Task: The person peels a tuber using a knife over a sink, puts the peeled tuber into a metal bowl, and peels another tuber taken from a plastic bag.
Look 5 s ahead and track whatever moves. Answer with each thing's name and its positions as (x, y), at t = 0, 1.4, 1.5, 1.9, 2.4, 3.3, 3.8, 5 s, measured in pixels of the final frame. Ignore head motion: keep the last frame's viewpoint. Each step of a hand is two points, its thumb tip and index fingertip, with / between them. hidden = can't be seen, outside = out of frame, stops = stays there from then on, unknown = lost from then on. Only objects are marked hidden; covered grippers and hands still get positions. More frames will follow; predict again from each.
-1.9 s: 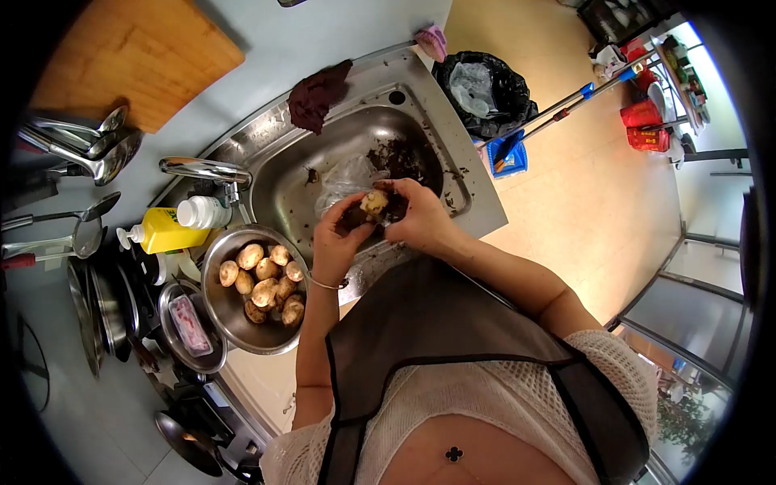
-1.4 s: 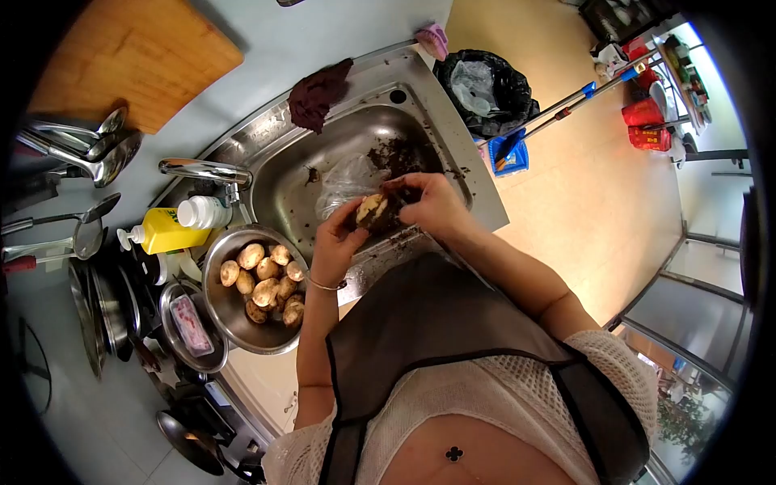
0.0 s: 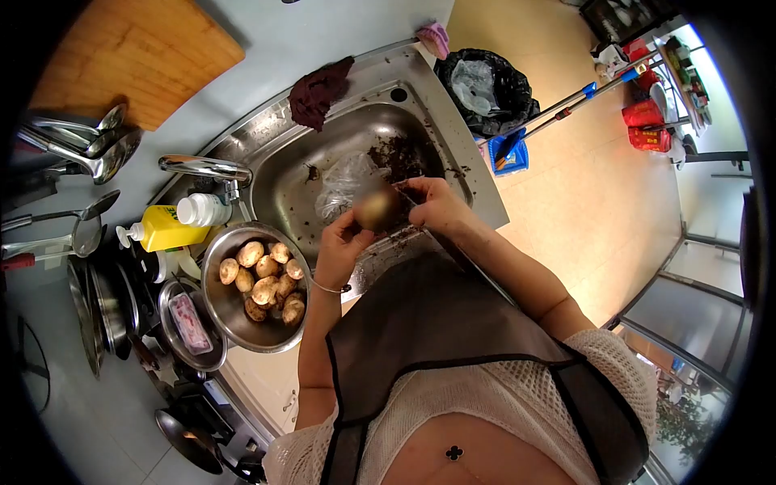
small knife: (406, 198) (405, 197) (405, 196) (406, 195) (394, 204) (391, 216) (395, 199) (392, 200)
left hand: (376, 230)/(371, 201) (370, 215)/(369, 193) (367, 220)/(370, 194) (366, 219)/(367, 194) (362, 215)/(369, 193) (351, 212)/(372, 197) (344, 218)/(364, 197) (376, 215)/(357, 188)
right hand: (407, 218)/(389, 198) (394, 220)/(389, 185) (403, 218)/(389, 192) (401, 213)/(384, 191) (394, 224)/(379, 196) (401, 215)/(386, 177) (403, 216)/(388, 177) (405, 214)/(394, 172)

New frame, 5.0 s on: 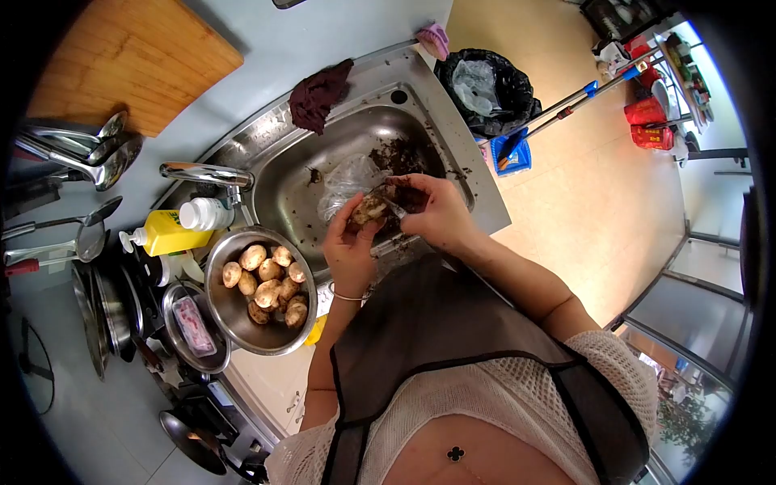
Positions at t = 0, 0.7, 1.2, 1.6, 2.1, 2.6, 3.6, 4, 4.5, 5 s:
small knife: (392, 205) (389, 215) (398, 200) (401, 204) (398, 205) (391, 216) (404, 198) (395, 209) (397, 224) (404, 202)
right hand: (404, 218)/(393, 177) (390, 225)/(378, 192) (399, 217)/(384, 189) (405, 225)/(388, 191) (405, 226)/(387, 196) (395, 227)/(378, 194) (404, 217)/(385, 195) (399, 222)/(386, 186) (398, 231)/(385, 192) (405, 225)/(386, 194)

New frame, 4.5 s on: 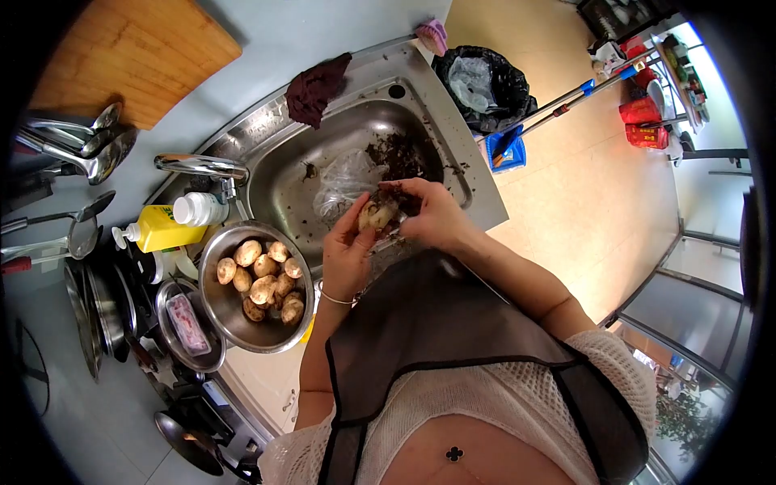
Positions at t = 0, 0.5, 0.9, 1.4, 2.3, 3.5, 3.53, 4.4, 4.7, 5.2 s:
small knife: (398, 217) (404, 195) (398, 203) (400, 196) (401, 199) (392, 205) (392, 205) (391, 205) (387, 215) (386, 218)
left hand: (374, 223)/(369, 195) (365, 219)/(363, 191) (369, 227)/(361, 195) (366, 227)/(358, 195) (371, 230)/(363, 197) (357, 233)/(357, 198) (358, 231)/(356, 196) (371, 220)/(360, 191) (374, 219)/(361, 188) (378, 224)/(367, 193)
right hand: (399, 224)/(385, 185) (406, 218)/(386, 187) (406, 222)/(380, 193) (401, 221)/(384, 199) (400, 218)/(384, 197) (400, 221)/(384, 206) (399, 220)/(384, 204) (406, 217)/(391, 188) (399, 219)/(384, 183) (393, 223)/(388, 188)

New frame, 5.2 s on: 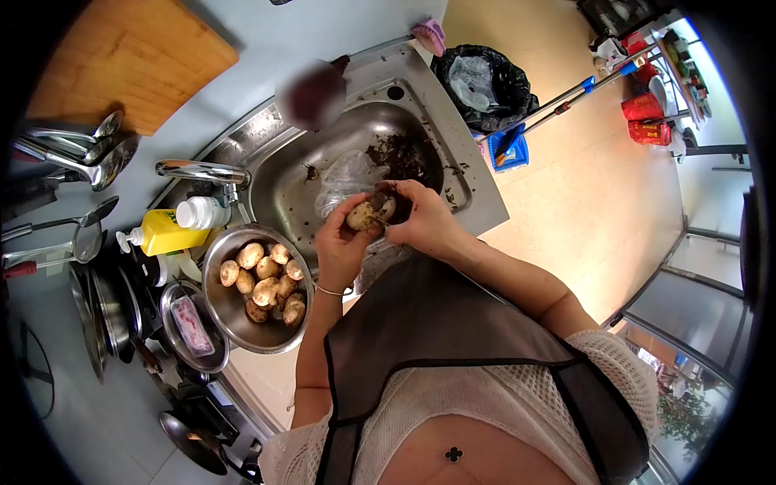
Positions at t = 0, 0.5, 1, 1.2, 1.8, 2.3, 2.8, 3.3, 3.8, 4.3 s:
small knife: (383, 221) (394, 207) (396, 202) (388, 214) (387, 218) (389, 215) (395, 209) (396, 206) (400, 202) (394, 214)
left hand: (376, 226)/(364, 196) (375, 231)/(366, 202) (374, 236)/(366, 207) (379, 229)/(368, 200) (368, 226)/(360, 200) (349, 233)/(363, 209) (371, 235)/(364, 204) (372, 237)/(366, 208) (370, 239)/(371, 212) (371, 236)/(355, 219)
right hand: (389, 225)/(385, 190) (396, 223)/(379, 201) (396, 221)/(382, 203) (392, 227)/(375, 192) (391, 229)/(381, 199) (395, 230)/(381, 205) (397, 225)/(383, 200) (401, 224)/(383, 200) (401, 216)/(386, 200) (396, 223)/(382, 207)

